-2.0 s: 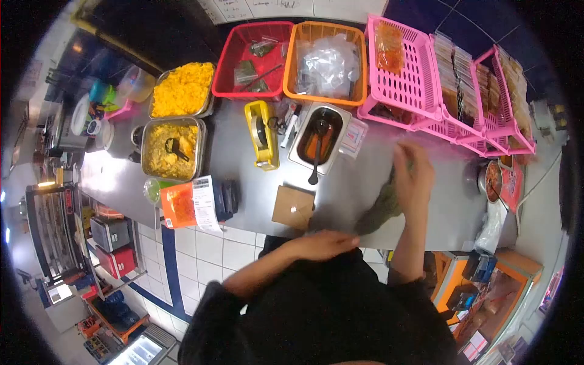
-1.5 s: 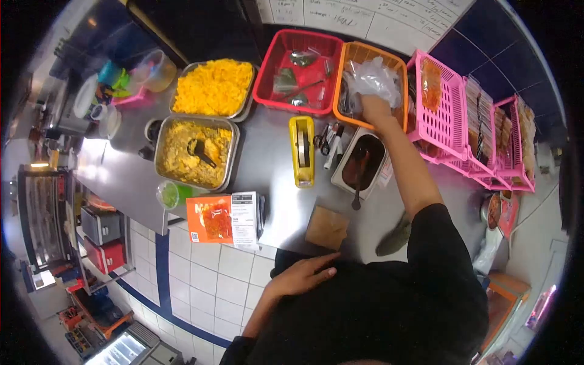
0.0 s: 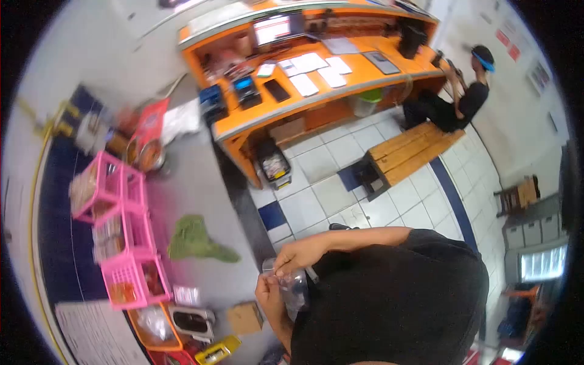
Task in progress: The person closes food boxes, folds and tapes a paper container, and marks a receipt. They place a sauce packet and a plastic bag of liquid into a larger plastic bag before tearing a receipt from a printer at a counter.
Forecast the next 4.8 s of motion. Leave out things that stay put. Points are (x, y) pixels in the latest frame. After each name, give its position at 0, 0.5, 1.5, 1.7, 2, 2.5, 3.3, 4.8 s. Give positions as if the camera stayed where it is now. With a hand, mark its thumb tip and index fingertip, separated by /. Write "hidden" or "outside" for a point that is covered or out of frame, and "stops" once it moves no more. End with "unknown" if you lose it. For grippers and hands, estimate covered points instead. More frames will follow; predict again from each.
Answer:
clear plastic bag: (290, 285) (361, 183) (474, 181) (481, 176) (489, 161) (483, 127) (466, 103) (466, 101)
left hand: (269, 276)/(274, 274) (352, 174)/(349, 176) (473, 178)/(470, 177) (477, 171)/(475, 169) (488, 158)/(485, 156) (479, 123)/(478, 117) (461, 102)/(455, 95) (468, 104)/(467, 106)
right hand: (279, 278)/(282, 282) (359, 177)/(359, 183) (478, 181)/(475, 183) (484, 180)/(484, 181) (489, 158)/(489, 158) (485, 129)/(484, 123) (468, 100)/(465, 99) (468, 104)/(464, 102)

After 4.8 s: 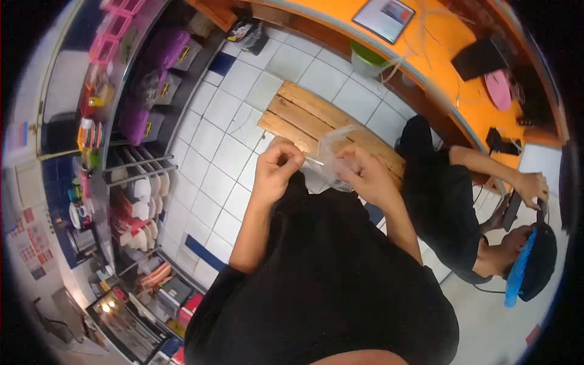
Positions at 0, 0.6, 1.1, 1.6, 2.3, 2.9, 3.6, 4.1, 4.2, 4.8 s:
clear plastic bag: (332, 160) (230, 144) (231, 113) (259, 110) (280, 110) (277, 117) (272, 124) (262, 118) (250, 116) (167, 132)
left hand: (303, 156)/(299, 156) (220, 150)/(217, 128) (233, 111)/(224, 89) (257, 102)/(258, 83) (274, 111)/(283, 92) (254, 106)/(257, 85) (247, 110)/(247, 90) (230, 108)/(229, 98) (228, 114)/(224, 105) (155, 144)/(153, 140)
right hand: (341, 173)/(340, 158) (246, 153)/(242, 135) (244, 113)/(242, 105) (265, 105)/(264, 93) (276, 125)/(268, 101) (300, 137)/(307, 117) (298, 141)/(306, 124) (292, 127)/(294, 115) (283, 117)/(284, 106) (179, 113)/(176, 107)

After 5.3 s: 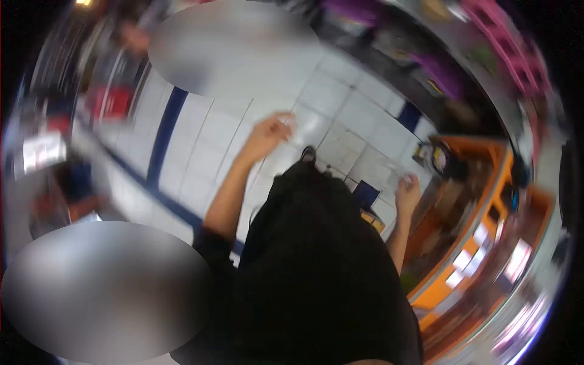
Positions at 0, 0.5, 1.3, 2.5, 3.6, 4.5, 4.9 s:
clear plastic bag: (394, 182) (383, 172) (367, 158) (387, 9) outside outside outside
left hand: (288, 129)/(291, 120) (269, 230)/(294, 223) (242, 219)/(248, 220) outside outside outside outside
right hand: (403, 176)/(404, 175) (403, 188)/(400, 187) (379, 161)/(385, 154) (403, 14)/(401, 4) outside outside outside

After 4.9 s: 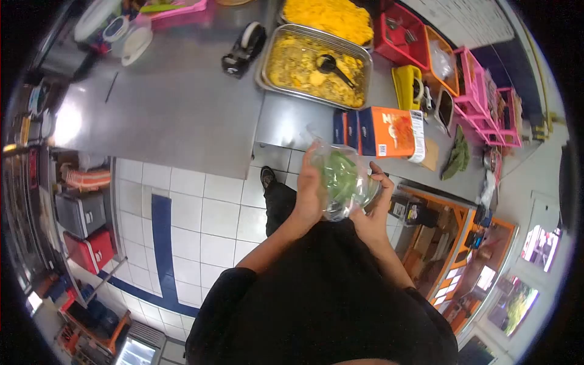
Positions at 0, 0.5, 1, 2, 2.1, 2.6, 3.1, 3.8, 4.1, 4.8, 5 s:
clear plastic bag: (341, 181) (444, 209) (453, 175) (467, 166) (465, 164) (464, 170) (470, 165) (466, 169) stops
plastic cup of green drink: (339, 177) (446, 203) (458, 175) (461, 170) stops
left hand: (302, 163)/(327, 149) (433, 208)/(429, 206) (451, 177)/(445, 169) (469, 166)/(467, 162) (476, 171)/(473, 166) (456, 168)/(454, 164) (469, 155)/(470, 155) (464, 159)/(470, 156) (466, 163)/(472, 160) (465, 164)/(466, 161) (464, 168)/(466, 163)
right hand: (343, 204)/(371, 174) (444, 220)/(460, 209) (449, 181)/(458, 164) (467, 174)/(466, 170) (455, 177)/(453, 171) (474, 178)/(474, 178) (474, 162)/(471, 156) (466, 157)/(464, 157) (466, 156)/(464, 157) (461, 163)/(462, 159) (464, 164)/(463, 158)

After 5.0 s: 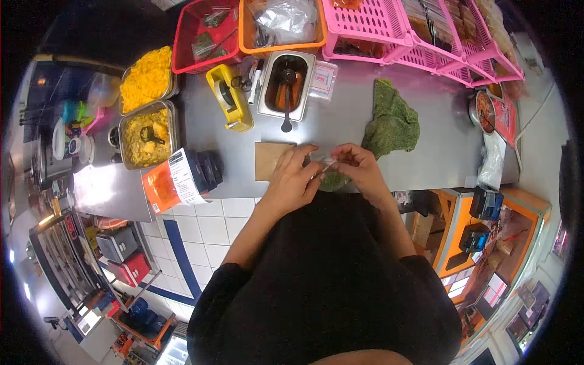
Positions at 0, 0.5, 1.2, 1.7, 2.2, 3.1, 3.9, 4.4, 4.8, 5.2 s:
clear plastic bag: (332, 172) (330, 167) (327, 171) (317, 166) (317, 156) (324, 169) (330, 160) stops
plastic cup of green drink: (333, 177) (333, 177) (333, 177) (333, 177) (333, 177) (333, 177) (322, 164) (327, 164) stops
stack of orange food boxes with receipt: (175, 180) (175, 180) (175, 180) (175, 180) (175, 180) (175, 180) (175, 180) (178, 180) (209, 166) (208, 167)
brown paper container: (272, 161) (272, 161) (272, 161) (272, 161) (272, 161) (272, 161) (272, 161) (267, 163) (258, 157) (256, 160)
left hand: (321, 175)/(320, 167) (310, 181)/(304, 175) (298, 181)/(292, 178) (322, 157)/(323, 152) (332, 147)/(330, 146) (318, 179)/(315, 172) (147, 195)/(140, 196) (153, 200)/(170, 182) (180, 202)/(199, 189) (178, 187)/(195, 175)
right hand: (334, 165)/(334, 152) (353, 150)/(353, 143) (349, 177)/(349, 172) (335, 163)/(332, 152) (329, 156)/(323, 150) (322, 163)/(320, 155) (333, 151)/(346, 135) (273, 182)/(267, 150) (255, 181)/(268, 142) (266, 186)/(276, 161)

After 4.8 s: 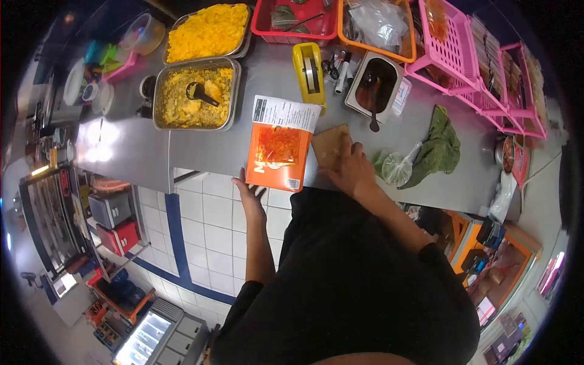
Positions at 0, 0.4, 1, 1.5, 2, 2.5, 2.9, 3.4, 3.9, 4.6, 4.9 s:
stack of orange food boxes with receipt: (281, 144) (275, 145) (257, 128) stops
small white printed receipt: hidden hidden hidden (480, 270) (480, 270) (480, 270) (482, 277) (479, 282) (482, 297) hidden hidden
left hand: (232, 176)/(249, 167) (228, 159)/(246, 149) (276, 116)/(277, 115) (400, 232)/(398, 225) (350, 237)/(351, 231) (432, 231)/(429, 226) (464, 263)/(463, 259) (465, 275)/(467, 274) (459, 272)/(464, 271) (462, 274)/(467, 270) (463, 275)/(469, 271)
right hand: (327, 171)/(348, 135) (347, 179)/(361, 156) (422, 239)/(422, 237) (440, 301)/(439, 306) (444, 302)/(442, 306) (480, 270)/(481, 271) (478, 274)/(482, 279) (473, 284)/(473, 283) (479, 298)/(481, 298) (521, 269)/(524, 267) (523, 265)/(526, 265)

